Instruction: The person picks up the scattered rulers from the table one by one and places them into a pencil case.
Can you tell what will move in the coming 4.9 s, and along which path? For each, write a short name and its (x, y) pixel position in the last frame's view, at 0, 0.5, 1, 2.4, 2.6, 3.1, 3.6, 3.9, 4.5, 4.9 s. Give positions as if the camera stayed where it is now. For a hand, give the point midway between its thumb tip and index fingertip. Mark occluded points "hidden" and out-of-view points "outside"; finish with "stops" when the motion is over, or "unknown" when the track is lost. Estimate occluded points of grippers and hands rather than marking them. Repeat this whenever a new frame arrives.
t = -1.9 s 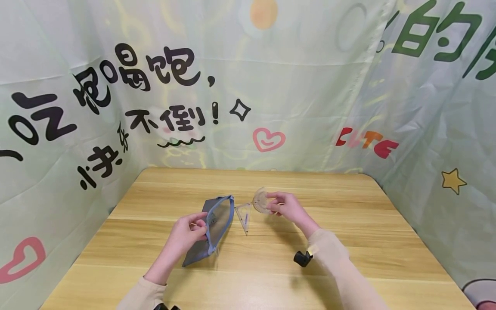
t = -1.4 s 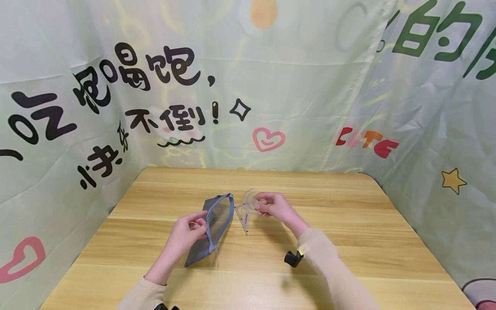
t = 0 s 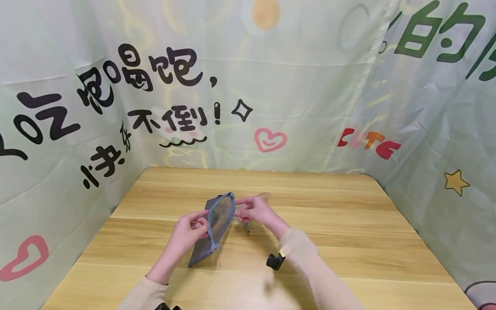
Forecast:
blue mesh pencil case: (214, 227) (214, 227) (214, 227) (214, 229) (215, 228) (215, 228) (214, 227) (213, 226) (208, 224) (203, 222)
left hand: (211, 221) (211, 221) (212, 220) (212, 220) (212, 221) (211, 221) (209, 219) (208, 219) (204, 217) (197, 215)
right hand: (240, 209) (235, 211) (231, 213) (231, 215) (232, 214) (237, 207) (243, 201) (246, 198) (252, 188) (255, 186)

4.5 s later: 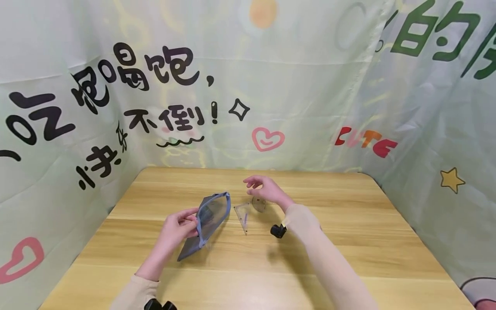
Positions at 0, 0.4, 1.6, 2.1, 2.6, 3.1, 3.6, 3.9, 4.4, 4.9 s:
right hand: (250, 188) (253, 185) (264, 202) stops

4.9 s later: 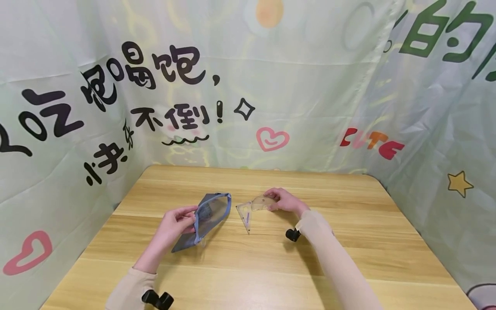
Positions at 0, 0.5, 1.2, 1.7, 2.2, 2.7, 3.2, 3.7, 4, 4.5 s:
tinted transparent protractor: (261, 203) (262, 203) (263, 204) (264, 206) (264, 205) (262, 205) (259, 205) (256, 204) (254, 203) (251, 203)

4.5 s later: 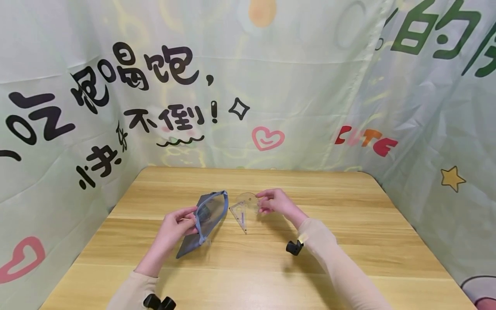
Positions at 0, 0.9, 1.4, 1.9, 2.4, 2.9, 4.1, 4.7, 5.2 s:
tinted transparent protractor: (247, 203) (241, 203) (239, 204) (236, 204) (232, 205) (228, 205) (220, 206) stops
right hand: (262, 201) (256, 201) (255, 202) (250, 201) (244, 202) (240, 203) (230, 202) stops

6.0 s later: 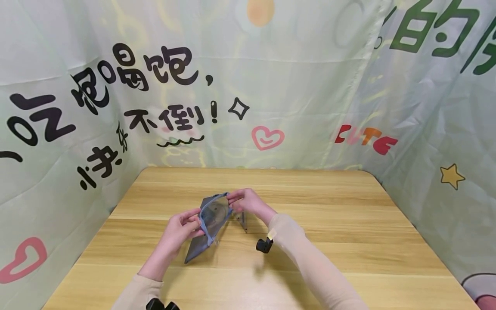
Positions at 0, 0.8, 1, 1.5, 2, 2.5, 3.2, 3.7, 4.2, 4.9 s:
right hand: (233, 203) (239, 200) (240, 199) (242, 199) (242, 207) (242, 210) (246, 212) (250, 213) (252, 213) (256, 214)

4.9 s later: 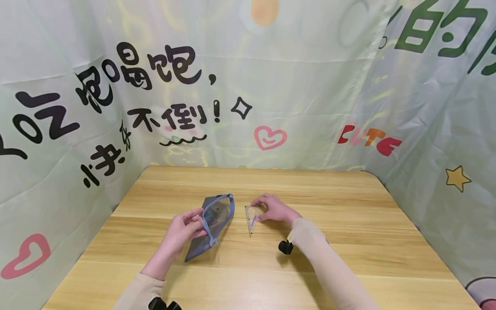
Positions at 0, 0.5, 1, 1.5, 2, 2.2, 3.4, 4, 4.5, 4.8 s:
right hand: (258, 214) (258, 213) (260, 212) (261, 212) (265, 211) (265, 211) (269, 212) stops

